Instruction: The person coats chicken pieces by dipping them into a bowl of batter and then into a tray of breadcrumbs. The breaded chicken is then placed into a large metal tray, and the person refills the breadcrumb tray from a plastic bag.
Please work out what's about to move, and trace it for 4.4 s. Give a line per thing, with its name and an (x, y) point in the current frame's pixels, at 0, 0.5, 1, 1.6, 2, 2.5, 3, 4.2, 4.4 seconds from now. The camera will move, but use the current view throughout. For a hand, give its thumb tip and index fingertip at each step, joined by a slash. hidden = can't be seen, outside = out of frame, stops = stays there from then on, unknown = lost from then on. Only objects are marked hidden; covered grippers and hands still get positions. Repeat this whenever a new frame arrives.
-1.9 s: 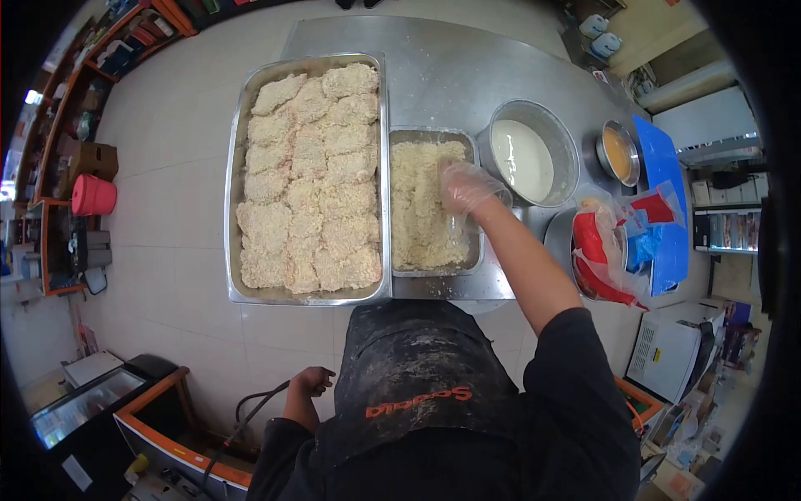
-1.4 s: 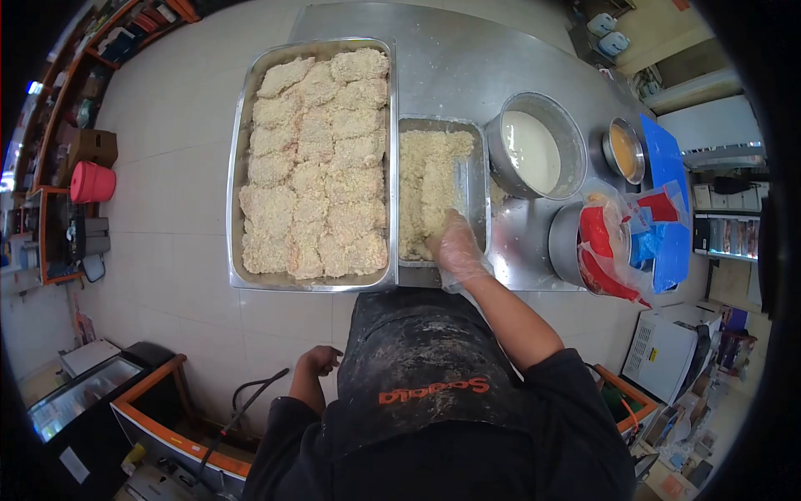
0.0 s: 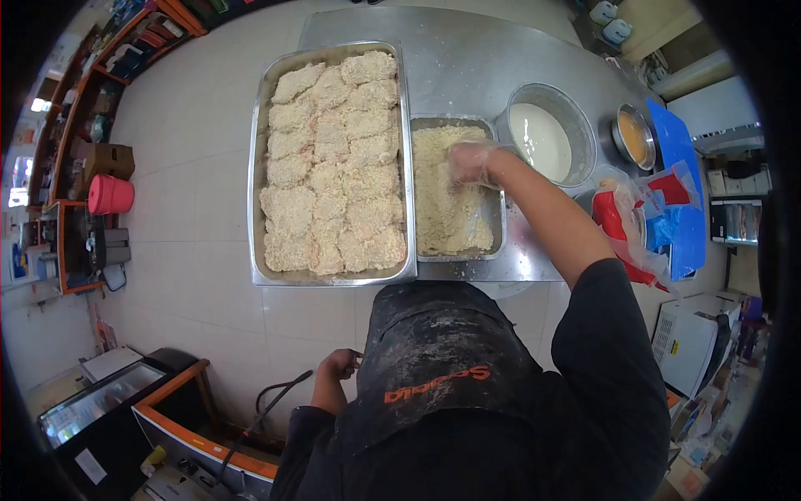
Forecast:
breaded chicken piece: (452, 179) (450, 185) (357, 197) (287, 255) stops
left hand: (354, 361)/(364, 357) (355, 363)/(363, 355) (367, 351)/(364, 357) (372, 370)/(369, 379) (372, 365)/(375, 354) (370, 375)/(380, 355) (407, 346)/(410, 339) (469, 369)/(467, 365) (477, 389)/(475, 384)
right hand: (462, 188)/(459, 169) (466, 182)/(474, 170) (354, 197)/(374, 185) (310, 256)/(313, 237) (288, 272)/(266, 258) (320, 288)/(293, 248) (660, 217)/(656, 206) (622, 222)/(616, 217) (627, 216)/(620, 212)

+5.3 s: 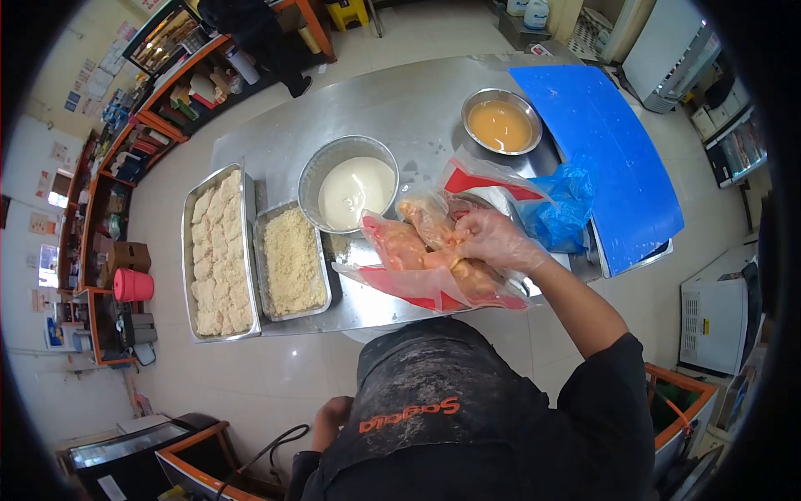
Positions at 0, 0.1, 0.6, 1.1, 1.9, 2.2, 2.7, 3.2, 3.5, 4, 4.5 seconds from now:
slender chicken piece: (446, 254) (447, 255) (458, 255) (457, 252) (466, 250) (453, 255) (455, 260) (458, 254) (463, 225) (440, 222) (432, 223)
left hand: (358, 404)/(359, 400) (360, 411)/(360, 406) (362, 422)/(360, 417) (359, 417)/(357, 412) (362, 412)/(361, 406) (361, 415)/(361, 409) (357, 419)/(359, 415) (359, 290)/(357, 266) (463, 240)/(455, 232) (452, 238)/(442, 229) (431, 216)/(408, 203)
right hand: (462, 246)/(459, 237) (469, 247)/(469, 240) (462, 226)/(461, 223) (470, 244)/(475, 235) (471, 209)/(452, 211) (454, 242)/(440, 222) (462, 247)/(473, 247) (446, 221)/(454, 221) (465, 174)/(453, 190) (452, 178)/(452, 209) (455, 207)/(448, 214)

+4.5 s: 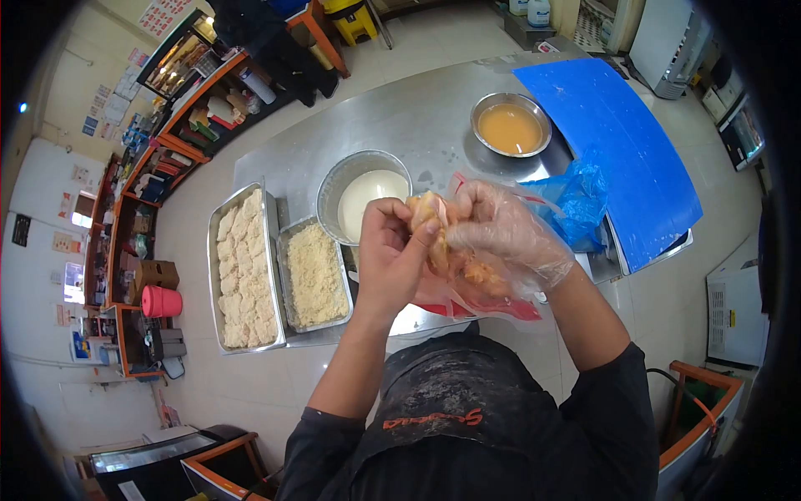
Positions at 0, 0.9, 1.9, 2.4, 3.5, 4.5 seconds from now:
slender chicken piece: (433, 230) (477, 255) (406, 214) (336, 211) (393, 216) (316, 197)
left hand: (433, 224)/(410, 213) (362, 300)/(352, 291) (372, 410)/(373, 419) (349, 421)/(352, 427) (310, 399)/(314, 402) (300, 398)/(303, 402)
right hand: (453, 213)/(449, 221) (499, 250)/(511, 252) (406, 202)/(419, 196) (332, 199)/(346, 198) (383, 217)/(391, 215) (314, 188)/(329, 176)

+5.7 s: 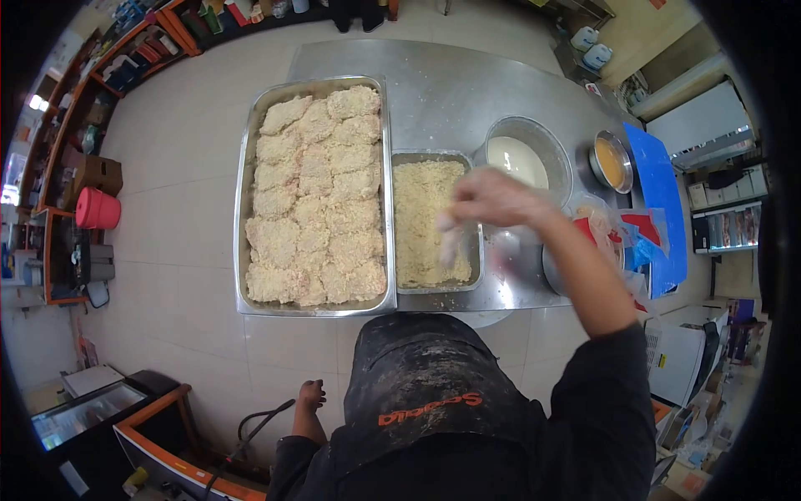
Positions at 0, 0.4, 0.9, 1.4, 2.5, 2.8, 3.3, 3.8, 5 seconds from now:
slender chicken piece: (448, 240) (429, 246) (429, 246) (429, 246) (429, 246) (429, 246) (435, 248) (435, 244) (434, 228)
left hand: (321, 381)/(321, 385) (325, 383)/(324, 386) (326, 384)/(326, 388) (326, 382)/(326, 385) (324, 387)/(324, 388) (319, 362)/(319, 363) (322, 383)/(322, 384) (323, 387)/(324, 388) (325, 389)/(326, 391)
right hand: (457, 212)/(467, 209) (406, 216)/(396, 177) (430, 227)/(419, 209) (446, 225)/(436, 201) (455, 255)/(456, 230) (433, 275)/(452, 252) (417, 249)/(421, 208) (441, 229)/(433, 197) (403, 230)/(426, 194)

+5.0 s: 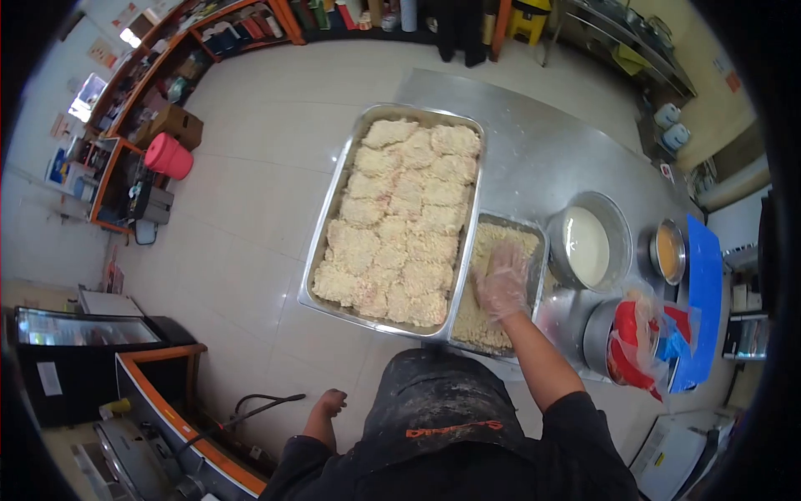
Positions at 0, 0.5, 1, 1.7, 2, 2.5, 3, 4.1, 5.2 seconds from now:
slender chicken piece: (501, 278) (491, 298) (504, 293) (499, 295) (497, 290) (513, 294) (381, 249) (346, 257) (347, 255)
left hand: (347, 395)/(347, 397) (347, 399)/(347, 399) (351, 383)/(350, 386) (355, 404)/(354, 406) (373, 433)/(373, 435) (385, 470)/(384, 468) (336, 417)/(339, 420) (292, 349)/(295, 346) (470, 359)/(457, 373)
right hand: (474, 273)/(503, 245) (482, 270)/(482, 251) (479, 318)/(503, 285) (502, 293)/(509, 286) (495, 298)/(500, 287) (528, 297)/(527, 291) (397, 248)/(400, 247) (305, 276)/(319, 249) (498, 262)/(493, 261)

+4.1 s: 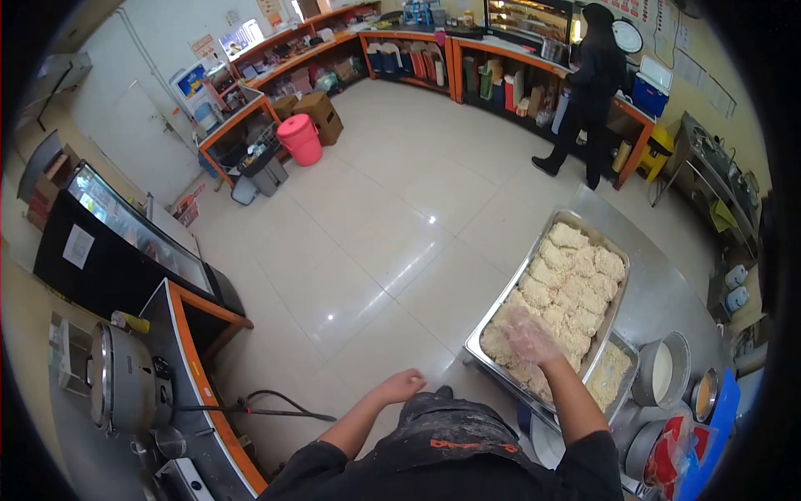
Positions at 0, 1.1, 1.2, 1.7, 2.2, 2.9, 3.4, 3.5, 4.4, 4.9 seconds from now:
left hand: (424, 383)/(420, 380) (571, 433)/(552, 444) (568, 427)/(552, 436) (563, 416)/(557, 425) (566, 422)/(554, 425) (617, 460)/(612, 454) (569, 448)/(555, 451) (563, 451)/(549, 455) outside outside
right hand: (501, 327)/(511, 309) (611, 365)/(606, 364) (600, 361)/(599, 362) (581, 392)/(579, 390) (592, 331)/(588, 334) (687, 449)/(686, 446) (657, 454)/(654, 456) (656, 454)/(653, 455) (656, 456)/(656, 458) (699, 457)/(698, 452)

